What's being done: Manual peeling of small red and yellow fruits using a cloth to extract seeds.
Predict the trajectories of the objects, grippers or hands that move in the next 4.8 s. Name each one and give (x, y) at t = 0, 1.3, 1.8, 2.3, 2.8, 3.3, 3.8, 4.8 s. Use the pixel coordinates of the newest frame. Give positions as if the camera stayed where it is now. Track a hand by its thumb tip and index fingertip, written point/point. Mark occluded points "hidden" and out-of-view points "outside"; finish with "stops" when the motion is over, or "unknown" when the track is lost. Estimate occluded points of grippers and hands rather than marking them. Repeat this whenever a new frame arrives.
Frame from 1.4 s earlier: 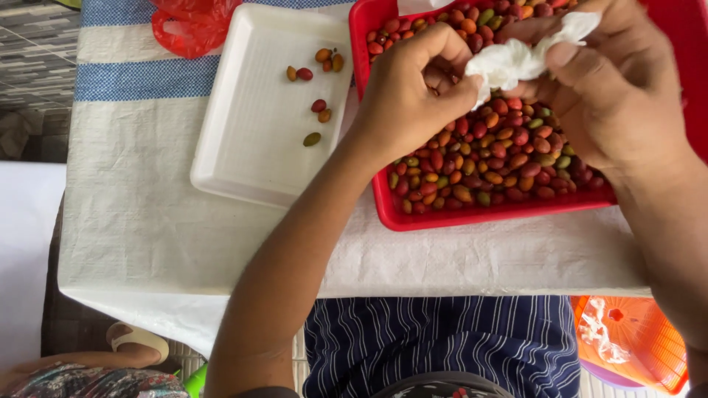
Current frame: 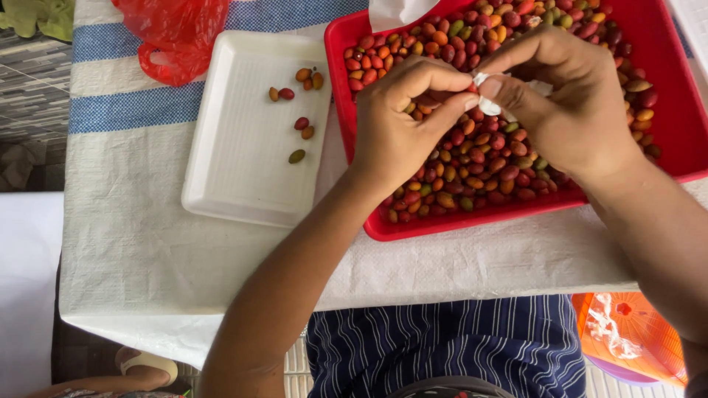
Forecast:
crumpled white tissue: (490, 97) (503, 98) (494, 101) (496, 102) (496, 101) (505, 96) (499, 104) (505, 103)
left hand: (478, 97)/(467, 89) (471, 96)/(482, 70) (464, 85)/(472, 59) (468, 87)/(479, 68) (465, 78)/(468, 66) (482, 99)/(485, 69) (479, 94)/(480, 71) (477, 92)/(483, 74)
right hand: (478, 83)/(486, 70) (496, 73)/(508, 67) (492, 81)/(503, 67) (496, 83)/(501, 71) (490, 80)/(499, 65) (493, 72)/(505, 60) (485, 82)/(496, 73) (496, 81)/(505, 69)

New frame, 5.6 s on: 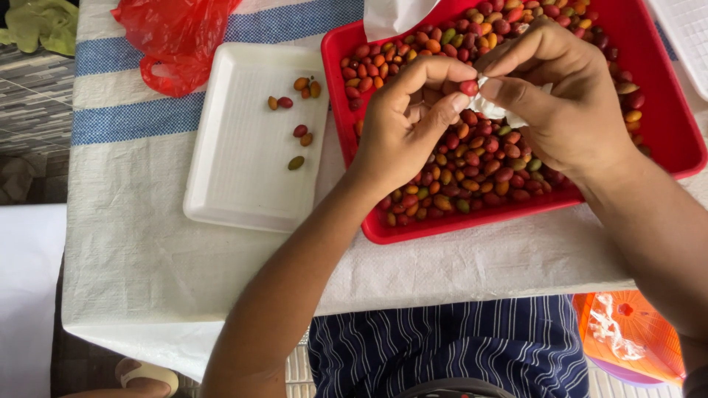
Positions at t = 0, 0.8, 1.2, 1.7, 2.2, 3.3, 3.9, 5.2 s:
crumpled white tissue: (491, 107) (491, 111) (490, 117) (490, 110) (471, 123) (484, 113) (489, 107) (492, 112)
small red fruit: (469, 87) (470, 96) (465, 96) (462, 93) (458, 87) (464, 95) (468, 102) (467, 96)
left hand: (463, 98)/(472, 78) (467, 107)/(470, 90) (469, 111)/(466, 88) (465, 109)/(466, 81) (455, 101)/(459, 73) (469, 115)/(465, 89) (461, 115)/(465, 96) (469, 106)/(466, 89)
right hand: (481, 89)/(494, 73) (481, 90)/(493, 81) (476, 97)/(486, 89) (470, 100)/(478, 91) (461, 109)/(471, 102) (475, 89)/(484, 85) (482, 81)/(492, 73) (482, 91)/(487, 79)

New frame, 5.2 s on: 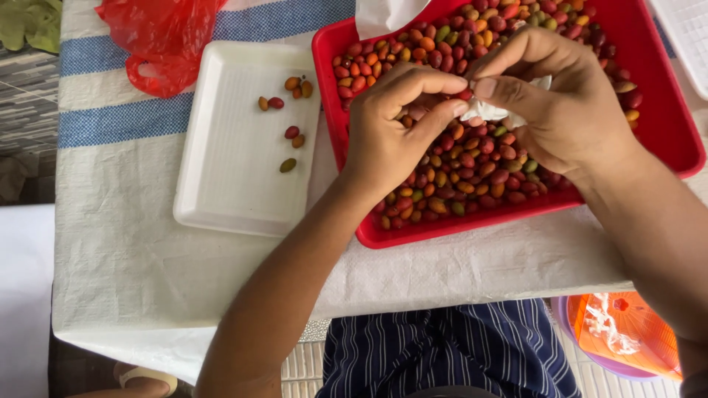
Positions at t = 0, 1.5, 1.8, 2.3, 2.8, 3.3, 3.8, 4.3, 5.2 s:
crumpled white tissue: (489, 111) (487, 113) (485, 113) (489, 116) (486, 122) (483, 130) (494, 136) (490, 125) (489, 120)
small red fruit: (464, 94) (460, 91) (458, 84) (462, 90) (459, 99) (451, 111) (444, 115) (271, 75) (308, 84)
left hand: (466, 104)/(462, 87) (461, 105)/(458, 93) (456, 95)/(457, 72) (465, 106)/(458, 93) (467, 107)/(443, 109) (473, 118)/(438, 116) (470, 131)/(445, 126) (256, 89)/(273, 80) (284, 83)/(308, 88)
right hand: (478, 89)/(484, 76) (481, 89)/(483, 78) (477, 93)/(480, 81) (480, 93)/(483, 85) (471, 102)/(476, 93) (462, 112)/(466, 105) (481, 108)/(481, 102) (477, 102)/(462, 102) (478, 93)/(465, 88)

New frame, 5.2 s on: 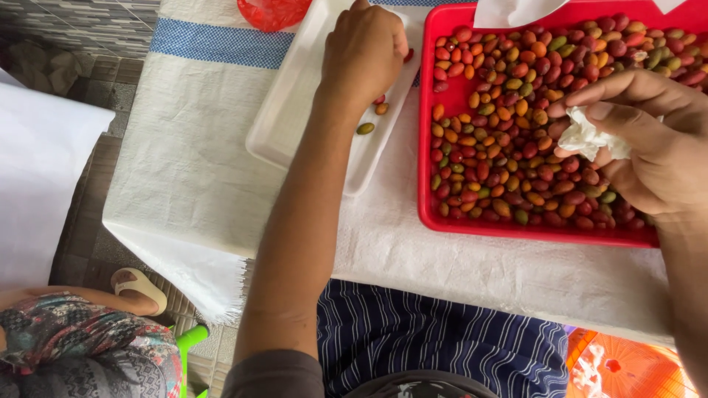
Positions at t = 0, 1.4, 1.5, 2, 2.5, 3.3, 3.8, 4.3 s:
crumpled white tissue: (590, 136) (585, 108) (580, 110) (573, 108) (584, 104) (608, 105) (617, 109) (602, 107)
small yellow-green fruit: hidden hidden hidden hidden hidden (581, 106) (583, 114) (571, 95)
left hand: (383, 46)/(405, 59) (489, 128)/(488, 114) (491, 127)/(492, 112) (496, 130)/(504, 115) (561, 101)/(560, 92) (580, 124)/(580, 101) (580, 133)/(585, 107) (572, 112)/(575, 87)
right hand: (589, 107)/(577, 98) (577, 118)/(572, 77) (574, 122)/(580, 69) (563, 119)/(574, 77) (563, 128)/(590, 61) (603, 101)/(604, 82) (604, 106)/(608, 93) (582, 112)/(590, 88)

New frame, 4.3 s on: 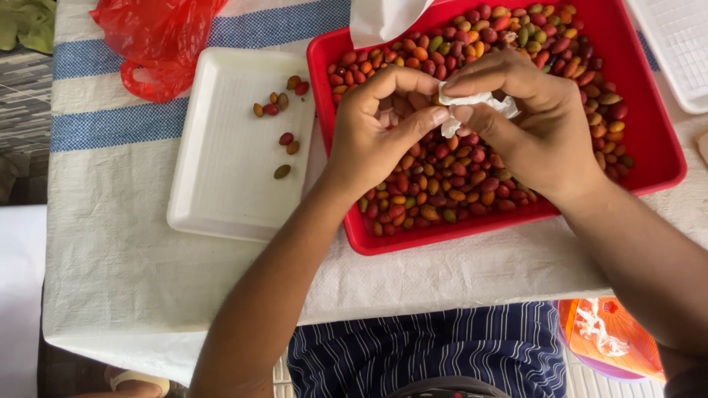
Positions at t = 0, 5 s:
left hand: (445, 114)/(439, 92) (424, 123)/(420, 97)
right hand: (453, 112)/(449, 91) (461, 97)/(475, 91)

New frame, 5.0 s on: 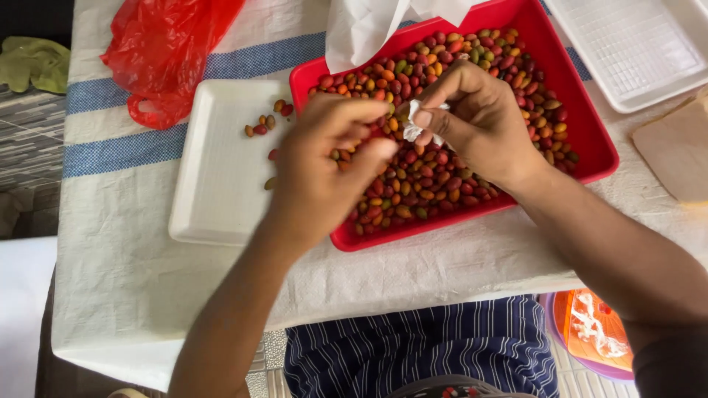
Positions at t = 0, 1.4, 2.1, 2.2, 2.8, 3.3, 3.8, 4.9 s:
crumpled white tissue: (418, 122) (420, 111) (426, 134) (429, 134) (427, 133) (426, 131) (426, 133) (435, 143)
left hand: (385, 140)/(378, 118) (405, 122)/(402, 103) (409, 131)/(404, 113) (410, 131)/(406, 111) (408, 129)/(405, 105) (396, 120)/(396, 99) (399, 118)/(399, 102) (416, 131)/(409, 116)
right hand: (417, 116)/(427, 111) (416, 118)/(416, 103) (411, 125)/(405, 127) (416, 119)/(408, 124) (413, 119)/(407, 118) (417, 111)/(411, 108) (416, 115)/(415, 108) (418, 118)/(417, 119)

